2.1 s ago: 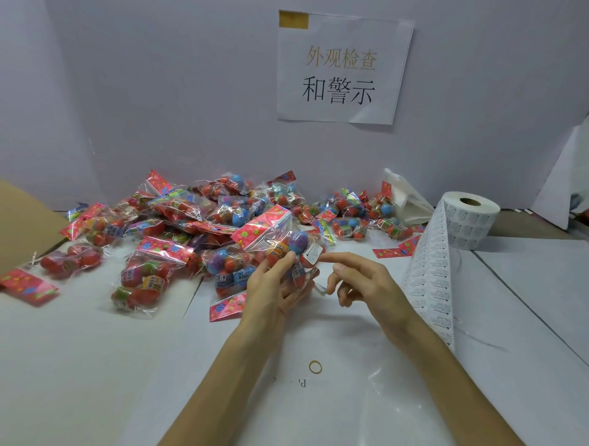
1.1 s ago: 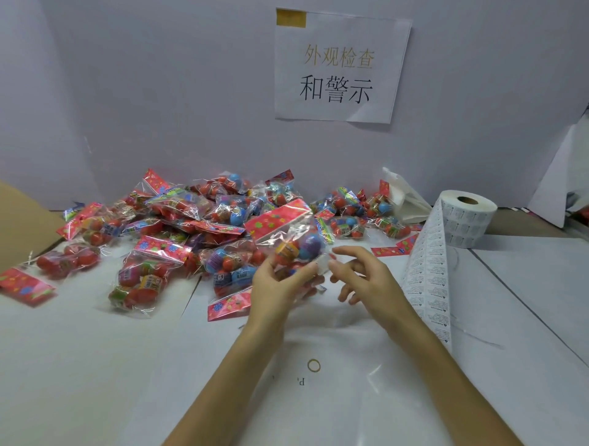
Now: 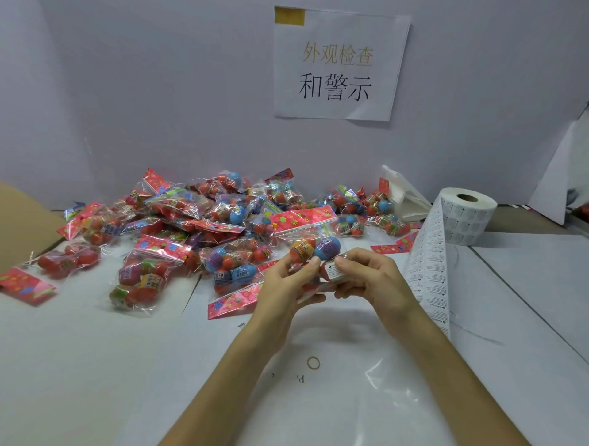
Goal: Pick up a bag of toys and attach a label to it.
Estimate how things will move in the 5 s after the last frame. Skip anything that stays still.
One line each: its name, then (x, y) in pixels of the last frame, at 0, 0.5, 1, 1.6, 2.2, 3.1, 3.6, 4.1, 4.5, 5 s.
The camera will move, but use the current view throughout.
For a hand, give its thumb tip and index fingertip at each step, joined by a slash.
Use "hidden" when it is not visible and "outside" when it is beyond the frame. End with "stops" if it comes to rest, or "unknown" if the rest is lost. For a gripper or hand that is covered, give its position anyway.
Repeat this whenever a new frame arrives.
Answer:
toy bag with red header: (311, 246) (308, 248) (302, 247) (305, 245) (313, 249) (308, 249) (301, 245) (304, 247) (323, 260) (323, 276)
small white label: (333, 270) (333, 271) (330, 263) (329, 261) (338, 271) (331, 274) (325, 268) (325, 274) (343, 294) (340, 304)
left hand: (322, 257)/(326, 251) (324, 266)/(319, 253) (319, 263)/(317, 251) (319, 260)/(317, 249) (331, 265)/(323, 249) (322, 266)/(314, 252) (318, 263)/(312, 252) (318, 267)/(309, 251) (342, 277)/(332, 263) (316, 264)/(321, 265)
right hand: (334, 259)/(330, 269) (335, 260)/(326, 270) (329, 271)/(320, 265) (334, 258)/(322, 262) (334, 258)/(332, 271) (333, 260)/(327, 271) (327, 274)/(323, 267) (332, 266)/(320, 264) (337, 261)/(336, 263) (330, 265)/(329, 271)

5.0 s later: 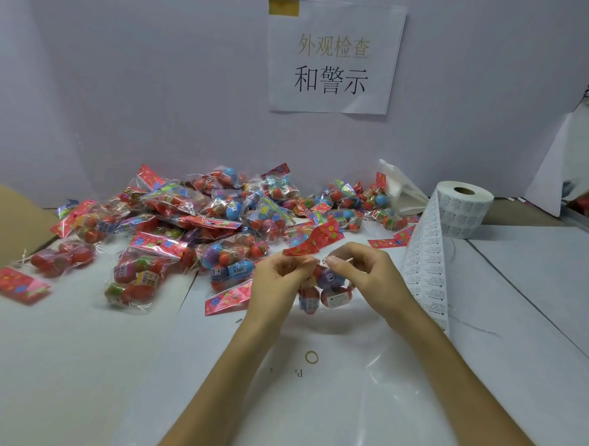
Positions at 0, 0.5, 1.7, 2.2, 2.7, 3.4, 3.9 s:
toy bag with red header: (320, 271) (340, 241) hidden hidden hidden hidden hidden
small white label: (338, 299) (344, 280) hidden hidden hidden hidden hidden
left hand: (313, 259)/(319, 259) (293, 237)/(328, 258) unknown
right hand: (327, 260)/(326, 265) (355, 245)/(351, 240) unknown

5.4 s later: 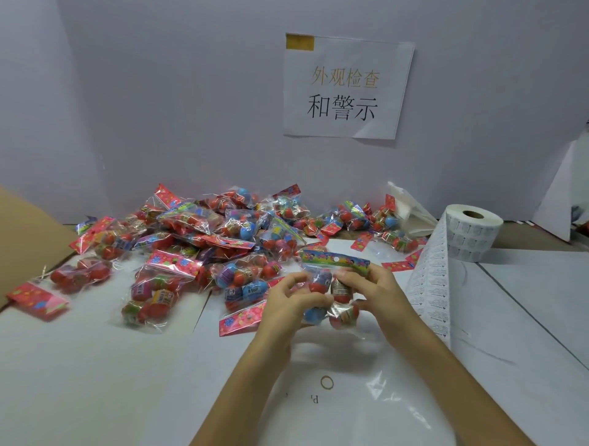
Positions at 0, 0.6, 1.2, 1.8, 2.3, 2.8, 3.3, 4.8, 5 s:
toy bag with green-blue header: (329, 292) (333, 301) (330, 299) (324, 290) (326, 290) (332, 280) (337, 284) (335, 302) (336, 299)
left hand: (337, 302)/(318, 276) (323, 283)/(329, 291) (318, 280)/(322, 279) (315, 270)/(318, 273) (323, 276)/(323, 275) (330, 290)/(327, 279) (337, 284)/(326, 273) (318, 268)/(327, 268) (319, 271)/(324, 270)
right hand: (337, 273)/(332, 269) (332, 285)/(329, 277) (330, 278)/(329, 269) (331, 279)/(341, 286) (334, 276)/(340, 282) (340, 265)/(337, 267) (343, 266)/(338, 262) (332, 279)/(332, 280) (334, 276)/(335, 279)

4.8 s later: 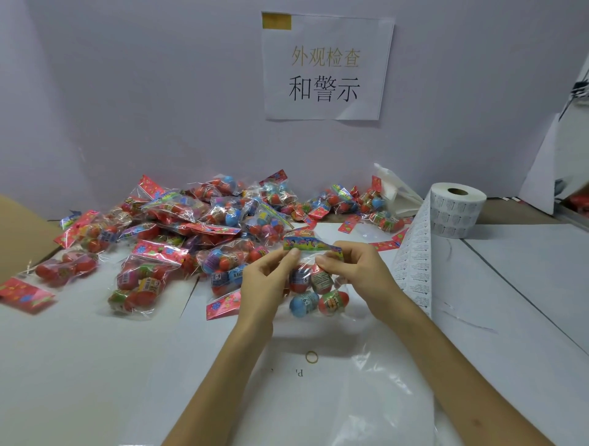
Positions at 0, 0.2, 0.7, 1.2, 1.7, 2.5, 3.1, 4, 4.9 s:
toy bag with green-blue header: (315, 278) (316, 275) (340, 247) (288, 242) (295, 251) (307, 277) (323, 307) stops
white label roll with trailing strip: (414, 260) (414, 260) (414, 260) (414, 260) (412, 239) (376, 241) (358, 250) (361, 247) (358, 254)
left hand: (300, 248)/(308, 247) (301, 250)/(306, 249) (299, 256)/(301, 251) (309, 260)/(295, 243) (306, 262)/(292, 245) (311, 270)/(295, 238) (335, 277)/(330, 259) (352, 254)/(348, 245) (344, 259)/(346, 255)
right hand: (315, 258)/(315, 259) (317, 256)/(318, 258) (350, 235)/(348, 238) (327, 241)/(321, 236) (398, 236)/(411, 211) (357, 238)/(351, 250) (347, 259)/(341, 255) (346, 252)/(344, 257) (346, 260)/(341, 260)

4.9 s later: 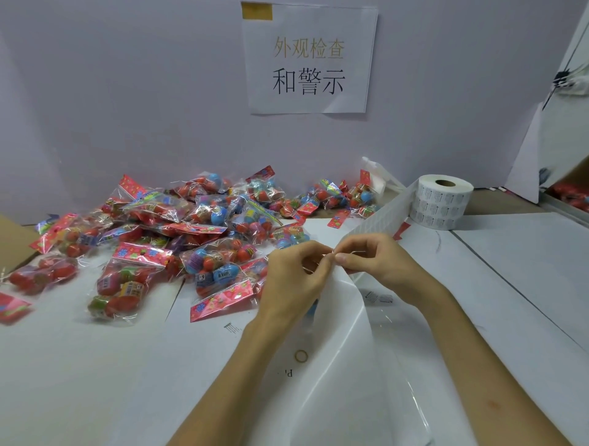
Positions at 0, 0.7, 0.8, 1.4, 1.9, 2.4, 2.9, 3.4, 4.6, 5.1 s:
toy bag with green-blue header: (313, 306) (313, 306) (313, 306) (313, 306) (313, 306) (313, 306) (303, 289) (296, 246) (278, 231) (269, 225)
small white label: hidden (329, 257) (328, 255) (299, 230) (314, 237) (329, 246) (335, 246) (337, 218) (324, 202) (308, 237)
white label roll with trailing strip: (345, 250) (342, 250) (341, 250) (364, 238) (388, 224) stops
left hand: (332, 255)/(334, 251) (326, 254)/(329, 252) (321, 253)/(325, 251) (295, 233)/(296, 224) (308, 246)/(305, 223) (291, 255)/(307, 229) (307, 265)/(288, 269) (287, 233)/(285, 241) (295, 229)/(293, 225) (285, 225)/(286, 226)
right hand: (334, 256)/(329, 257) (333, 256)/(329, 257) (333, 256)/(330, 257) (357, 232)/(358, 239) (333, 244)/(336, 247) (331, 248)/(334, 250) (340, 244)/(340, 250) (346, 234)/(342, 222) (321, 249)/(327, 207) (329, 246)/(313, 241)

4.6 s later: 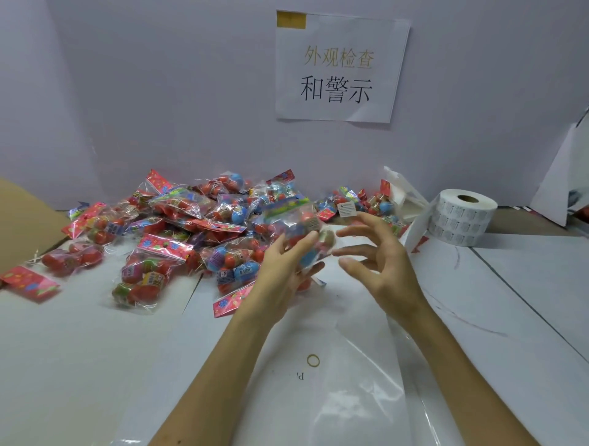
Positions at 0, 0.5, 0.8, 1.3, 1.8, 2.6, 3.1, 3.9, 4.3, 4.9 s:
toy bag with green-blue header: (299, 235) (290, 228) (291, 230) (290, 230) (292, 233) (316, 236) (322, 236) (320, 236) (320, 237) (327, 239)
small white label: (347, 210) (328, 242) (326, 243) (326, 243) (327, 245) (346, 251) (347, 253) (345, 255) (340, 252) (349, 256)
left hand: (315, 233)/(312, 229) (305, 229)/(306, 230) (307, 230)/(304, 231) (311, 234)/(303, 231) (319, 248)/(306, 234) (338, 259)/(330, 241) (347, 263)/(326, 234) (340, 252)/(315, 231) (336, 250)/(309, 230) (344, 267)/(324, 236)
right hand: (340, 256)/(349, 214) (349, 253)/(333, 247) (343, 257)/(330, 247) (339, 260)/(331, 245) (339, 260)/(331, 246) (345, 253)/(345, 244) (354, 243)/(350, 247) (339, 249)/(344, 244) (347, 246)/(344, 245) (356, 242)/(350, 250)

